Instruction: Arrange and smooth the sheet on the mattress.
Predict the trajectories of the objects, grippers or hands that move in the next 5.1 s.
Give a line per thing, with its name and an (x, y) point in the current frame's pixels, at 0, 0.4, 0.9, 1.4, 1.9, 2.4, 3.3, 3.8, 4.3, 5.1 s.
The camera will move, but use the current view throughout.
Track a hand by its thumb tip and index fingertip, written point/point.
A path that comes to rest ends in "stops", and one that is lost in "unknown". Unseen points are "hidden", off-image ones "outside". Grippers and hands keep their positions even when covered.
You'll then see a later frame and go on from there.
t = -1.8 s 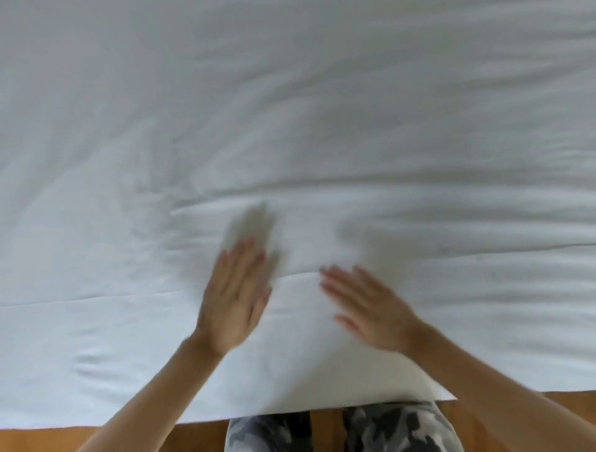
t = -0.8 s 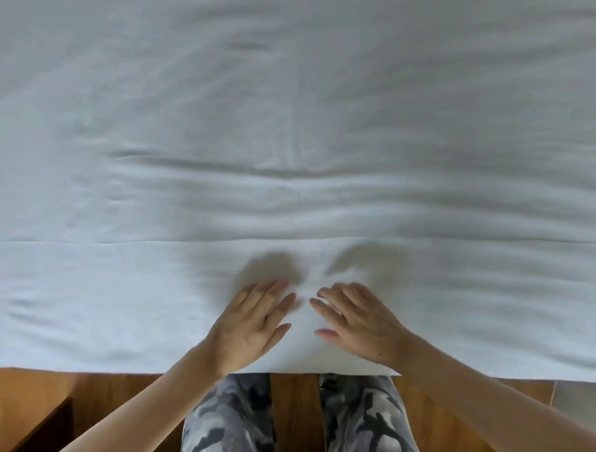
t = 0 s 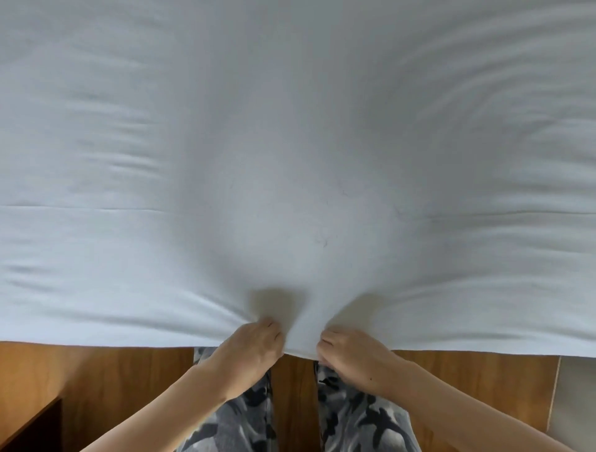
white bed sheet: (298, 174) (294, 177) (220, 175) (163, 173) (113, 179) (240, 177) (506, 172) (544, 134) outside outside
left hand: (267, 366)/(268, 360) (260, 354)/(264, 353) (130, 337)/(114, 314) (108, 340)/(111, 346) (60, 257)/(71, 267) (199, 320)/(192, 282) (480, 335)/(493, 320) (495, 126)/(496, 96) (589, 306)/(588, 271) outside
right hand: (327, 366)/(333, 367) (322, 371)/(319, 365) (190, 364)/(183, 337) (157, 353)/(160, 343) (124, 286)/(125, 260) (210, 366)/(189, 358) (543, 288)/(560, 266) (579, 194)/outside outside/(586, 277) outside

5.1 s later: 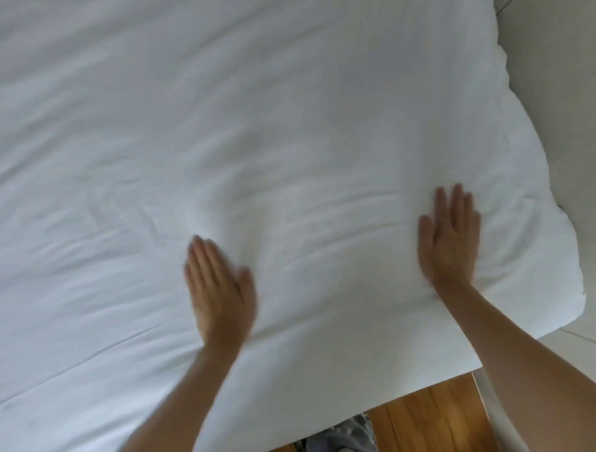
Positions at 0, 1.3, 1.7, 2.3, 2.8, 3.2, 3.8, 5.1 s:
white bed sheet: (261, 205) (376, 189) (390, 193) (377, 193) (377, 201) (359, 208) (240, 219) (101, 268)
left hand: (239, 267)/(205, 248) (502, 287)/(512, 263) (483, 313)/(512, 299) (533, 315)/(533, 309) (484, 289)/(485, 249) (488, 367)/(505, 351) (295, 270)/(297, 241) (83, 250)/(63, 223)
right hand: (427, 216)/(445, 190) (557, 292)/(581, 292) (572, 294)/(567, 305) (580, 312)/(576, 321) (504, 257)/(525, 236) (561, 308)/(595, 305) (400, 238)/(427, 213) (121, 235)/(116, 194)

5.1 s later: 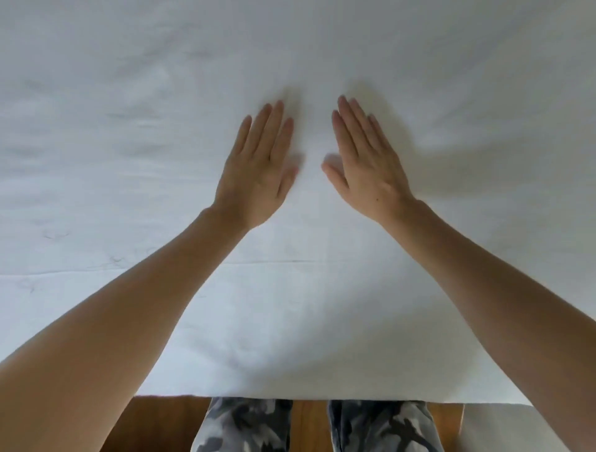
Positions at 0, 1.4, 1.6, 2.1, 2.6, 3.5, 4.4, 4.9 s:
white bed sheet: (298, 182) (278, 28) (278, 28) (278, 28) (278, 28) (278, 28) outside outside
left hand: (292, 156)/(281, 120) outside outside outside outside outside outside outside
right hand: (328, 157)/(341, 114) outside outside outside outside outside outside outside

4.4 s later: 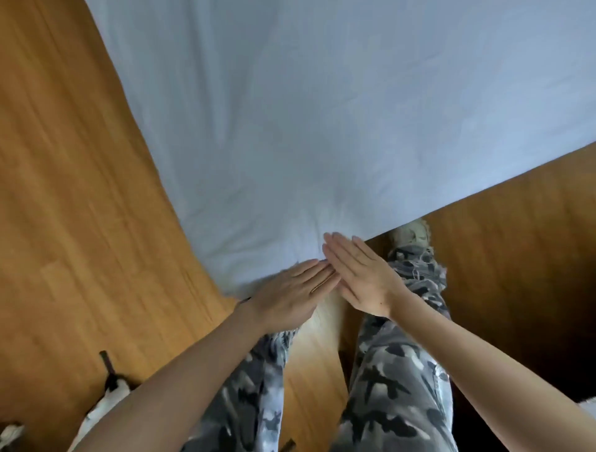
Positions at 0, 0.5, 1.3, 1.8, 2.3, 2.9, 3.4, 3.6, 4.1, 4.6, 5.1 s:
white bed sheet: (335, 107) (293, 123) (309, 117) outside outside outside outside outside outside outside outside
left hand: (315, 292)/(335, 268) (224, 210)/(209, 179) (251, 162)/(242, 131) (204, 328)/(198, 283) outside unknown
right hand: (332, 274)/(325, 243) (249, 194)/(250, 159) (242, 232)/(240, 202) (280, 337)/(267, 296) outside unknown

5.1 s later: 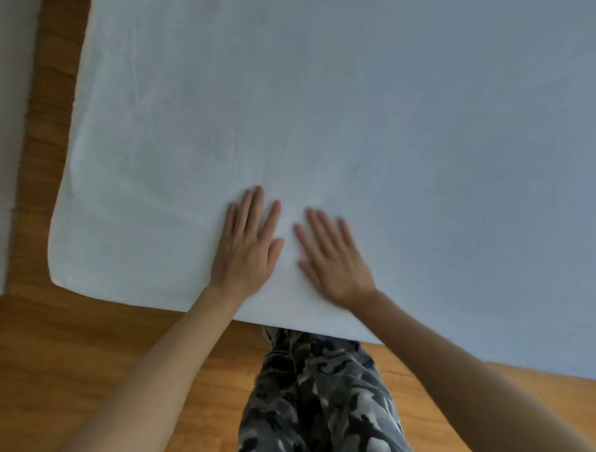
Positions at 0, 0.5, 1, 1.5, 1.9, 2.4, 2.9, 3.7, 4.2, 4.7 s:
white bed sheet: (340, 168) (329, 165) (319, 177) (490, 41) stops
left hand: (278, 236)/(273, 202) (233, 217)/(217, 184) (115, 235)/(83, 217) (53, 337)/(30, 328) outside unknown
right hand: (301, 257)/(301, 222) (301, 222)/(304, 187) (189, 298)/(176, 262) (222, 346)/(215, 286) outside/(128, 259) unknown

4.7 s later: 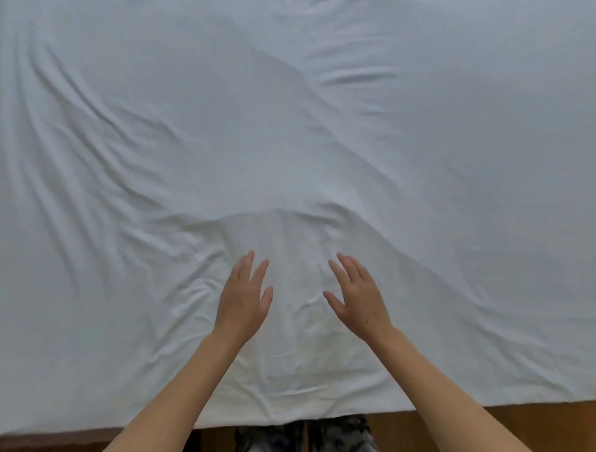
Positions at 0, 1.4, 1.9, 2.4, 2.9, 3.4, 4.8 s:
white bed sheet: (298, 200) (299, 261) (301, 268) (300, 270) (302, 263) (308, 263) (332, 293)
left hand: (268, 289)/(263, 264) (279, 339)/(269, 321) (279, 350)/(270, 354) (281, 336)/(277, 335) (286, 233)/(274, 208) (300, 328)/(300, 298) (274, 418)/(263, 422)
right hand: (326, 297)/(332, 265) (304, 350)/(304, 327) (299, 350)/(306, 351) (299, 363)/(304, 353) (310, 229)/(318, 204) (309, 328)/(309, 299) (351, 406)/(358, 410)

